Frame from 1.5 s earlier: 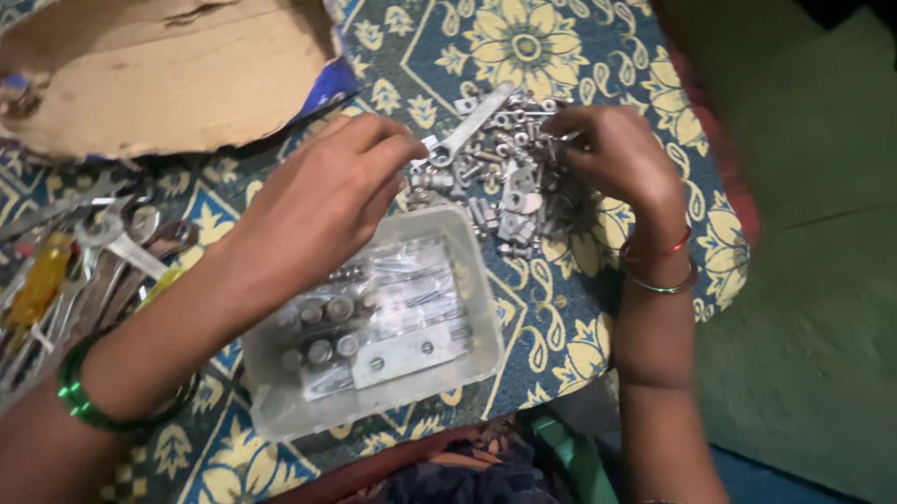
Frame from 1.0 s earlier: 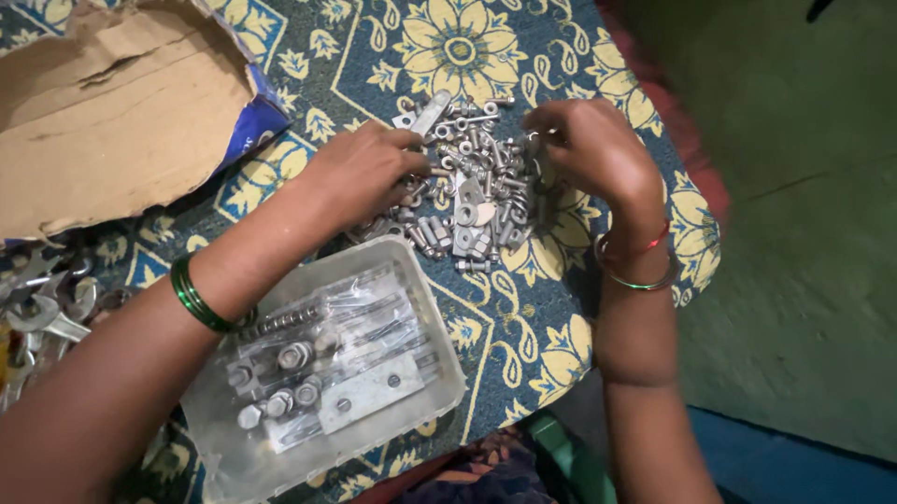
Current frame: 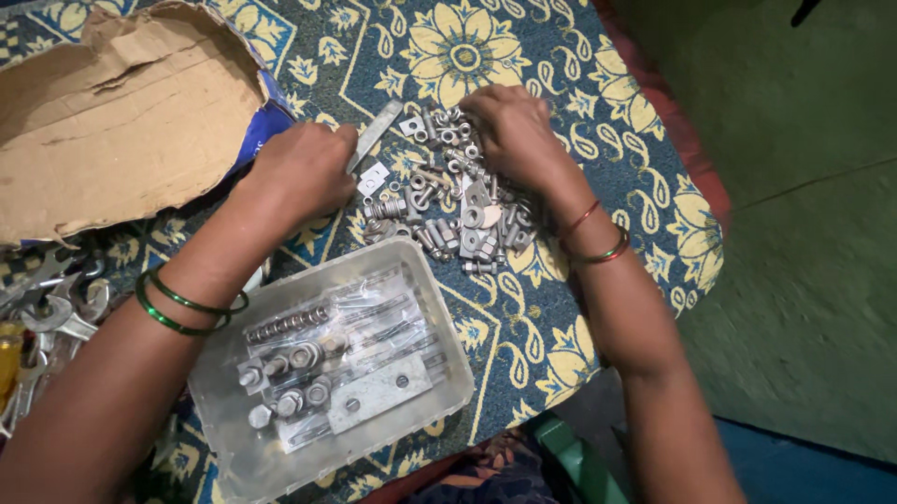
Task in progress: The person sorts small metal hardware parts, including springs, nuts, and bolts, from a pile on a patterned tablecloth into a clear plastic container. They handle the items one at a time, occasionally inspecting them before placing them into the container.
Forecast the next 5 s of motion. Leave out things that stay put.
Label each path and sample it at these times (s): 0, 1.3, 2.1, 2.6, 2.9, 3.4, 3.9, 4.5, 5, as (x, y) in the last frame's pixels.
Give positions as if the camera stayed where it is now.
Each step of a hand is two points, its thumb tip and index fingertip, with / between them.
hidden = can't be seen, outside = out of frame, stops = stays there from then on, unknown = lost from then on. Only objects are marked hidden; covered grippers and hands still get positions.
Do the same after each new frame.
flat silver ring wrench: (371, 137) (353, 144) stops
large threaded bolt with washers: hidden (373, 201) (403, 178) (278, 208) (236, 312) (237, 323) (249, 327) (247, 330) (242, 330)
left hand: (338, 168)/(338, 149) (377, 210)/(365, 187) (406, 213)/(402, 194) (277, 240)/(263, 195) (232, 334)/(220, 298) (236, 343)/(220, 306) (249, 346)/(236, 316) (247, 346)/(230, 317) (238, 346)/(224, 315)
right hand: (479, 120)/(464, 107) (459, 263)/(438, 222) (397, 210)/(400, 159) (486, 167)/(467, 158) (488, 171)/(468, 160) (426, 183)/(414, 159) (379, 282)/(341, 250) (422, 221)/(394, 201) (442, 169)/(416, 148)

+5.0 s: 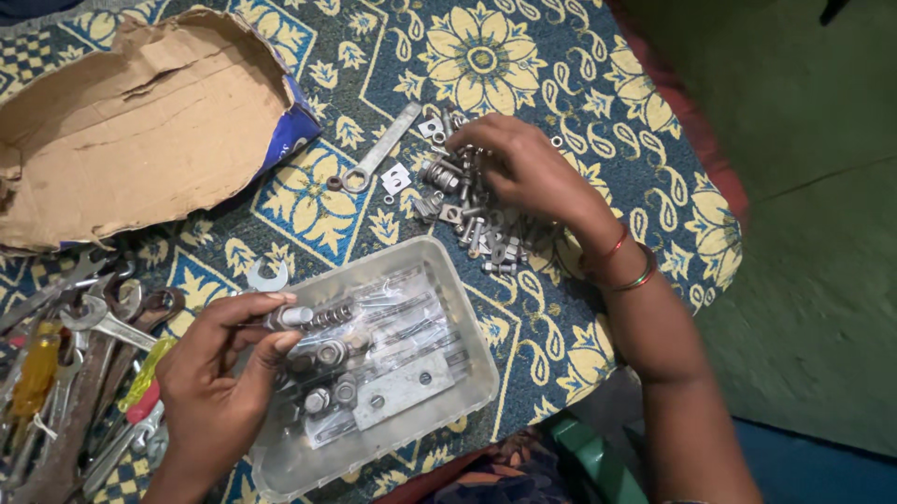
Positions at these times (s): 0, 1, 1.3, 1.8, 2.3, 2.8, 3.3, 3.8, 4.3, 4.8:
large threaded bolt with washers: (290, 318) (295, 306) (295, 301) (290, 309) (290, 312) (290, 314) (283, 302) (257, 291) (260, 303) (266, 303)
short hex bolt with washers: (443, 178) (444, 180) (448, 179) (375, 361) (354, 367) (357, 369) (368, 372) stops
left hand: (286, 334)/(275, 303) (296, 326)/(281, 297) (295, 320)/(279, 289) (296, 326)/(279, 295) (297, 330)/(276, 300) (295, 331)/(276, 300) (288, 320)/(270, 292) (256, 318)/(236, 285) (261, 325)/(239, 292) (269, 327)/(246, 293)
right hand: (480, 167)/(455, 146) (443, 190)/(453, 169) (454, 178)/(457, 161) (394, 378)/(367, 365) (376, 387)/(354, 376) (374, 396)/(350, 370) (456, 227)/(449, 204) (471, 145)/(456, 128) (427, 228)/(420, 212) (441, 157)/(424, 156)

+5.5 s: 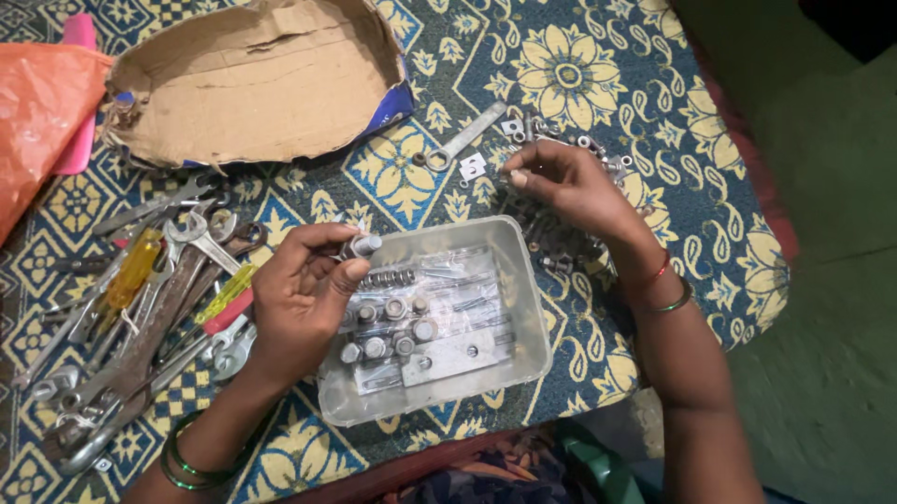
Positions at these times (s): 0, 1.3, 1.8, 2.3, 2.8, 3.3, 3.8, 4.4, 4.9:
large threaded bolt with washers: (362, 246) (370, 247) (372, 251) (373, 252) (373, 253) (372, 251) (357, 259) stops
brownish bolt with nut: hidden (539, 170) (461, 297) (442, 297) stops
right hand: (512, 177)/(504, 170) (542, 176)/(540, 158) (482, 311)/(465, 290) (456, 307)/(451, 293) (454, 316)/(441, 297) (487, 258)/(484, 230) (584, 160)/(586, 150) (530, 251)/(519, 210) (539, 184)/(534, 172)

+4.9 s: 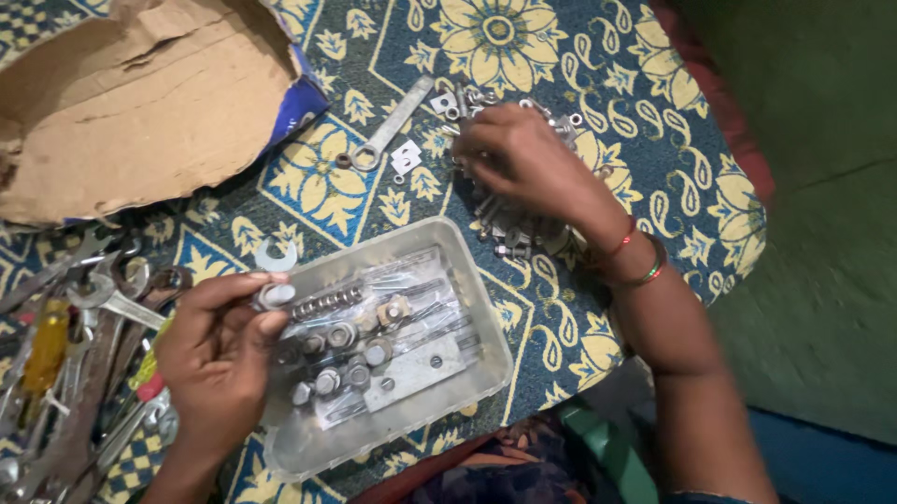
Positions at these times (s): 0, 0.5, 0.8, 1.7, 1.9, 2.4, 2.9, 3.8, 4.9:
small metal plate with hole: hidden hidden hidden (336, 265) (340, 263) (346, 268) (392, 167) (445, 182) (445, 182)
left hand: (276, 314)/(253, 282) (280, 310)/(264, 277) (280, 304)/(269, 274) (285, 303)/(270, 272) (294, 306)/(276, 273) (286, 316)/(274, 284) (270, 300)/(256, 268) (272, 298)/(257, 266) (278, 302)/(259, 269)
right hand: (471, 166)/(464, 154) (414, 201)/(411, 181) (439, 208)/(430, 191) (330, 272)/(306, 257) (328, 271)/(304, 257) (331, 275)/(310, 259) (384, 173)/(368, 152) (496, 138)/(480, 121) (515, 255)/(505, 215)

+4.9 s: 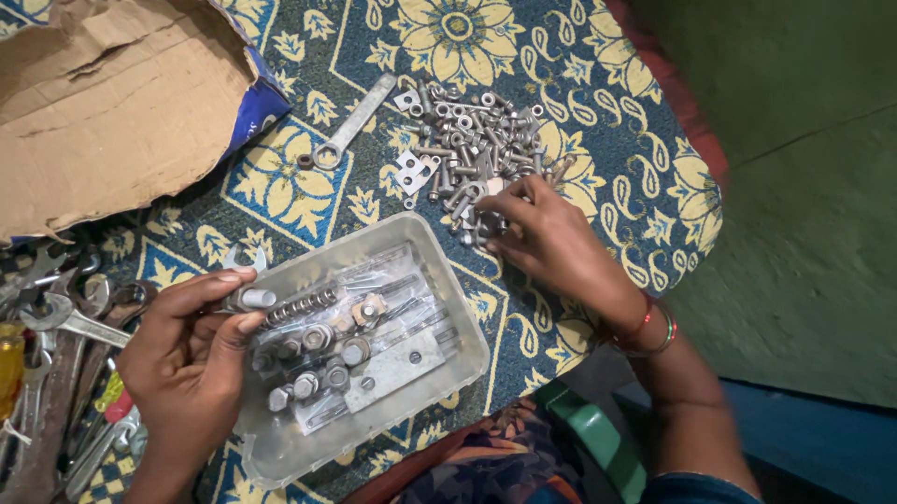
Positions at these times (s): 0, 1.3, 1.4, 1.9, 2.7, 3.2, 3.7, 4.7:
left hand: (248, 313)/(224, 280) (247, 323)/(223, 292) (247, 323)/(223, 295) (252, 325)/(226, 299) (251, 326)/(227, 297) (252, 324)/(227, 291) (255, 322)/(230, 291) (254, 315)/(234, 284)
right hand: (491, 245)/(478, 205) (480, 194)/(438, 160) (467, 199)/(430, 167) (532, 133)/(508, 118) (565, 110)/(553, 91) (550, 134)/(542, 105) (544, 148)/(539, 133) (527, 157)/(520, 144)

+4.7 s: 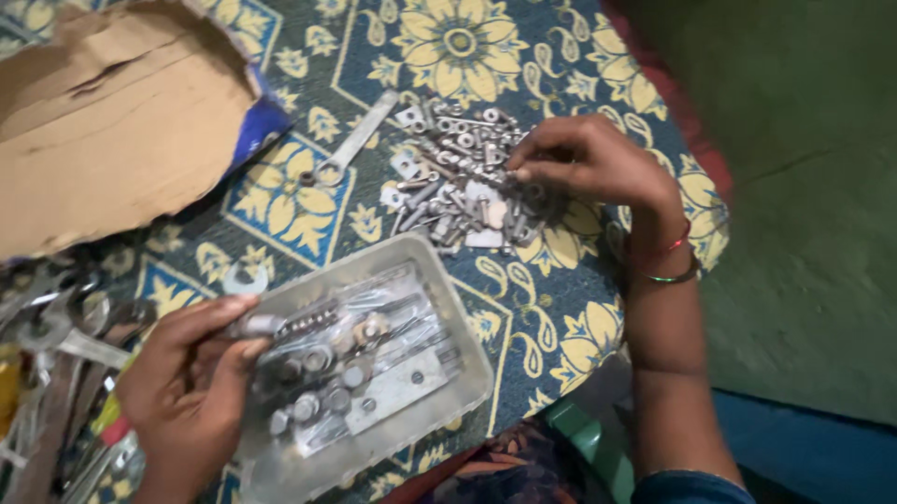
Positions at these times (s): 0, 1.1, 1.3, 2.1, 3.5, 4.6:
large threaded bolt with washers: (256, 325) (217, 317) (221, 322) hidden hidden hidden
small dark bolt: (516, 178) (353, 284) (370, 300) (341, 313) stops
left hand: (250, 339)/(231, 309) (227, 321)/(219, 301) (217, 321)/(224, 307) (216, 321)/(230, 311) (213, 318)/(218, 301) (202, 334)/(219, 278)
right hand: (525, 177)/(519, 163) (357, 305)/(336, 292) (367, 315)/(348, 308) (345, 335)/(327, 331) (449, 129)/(441, 113) (454, 204)/(437, 195)

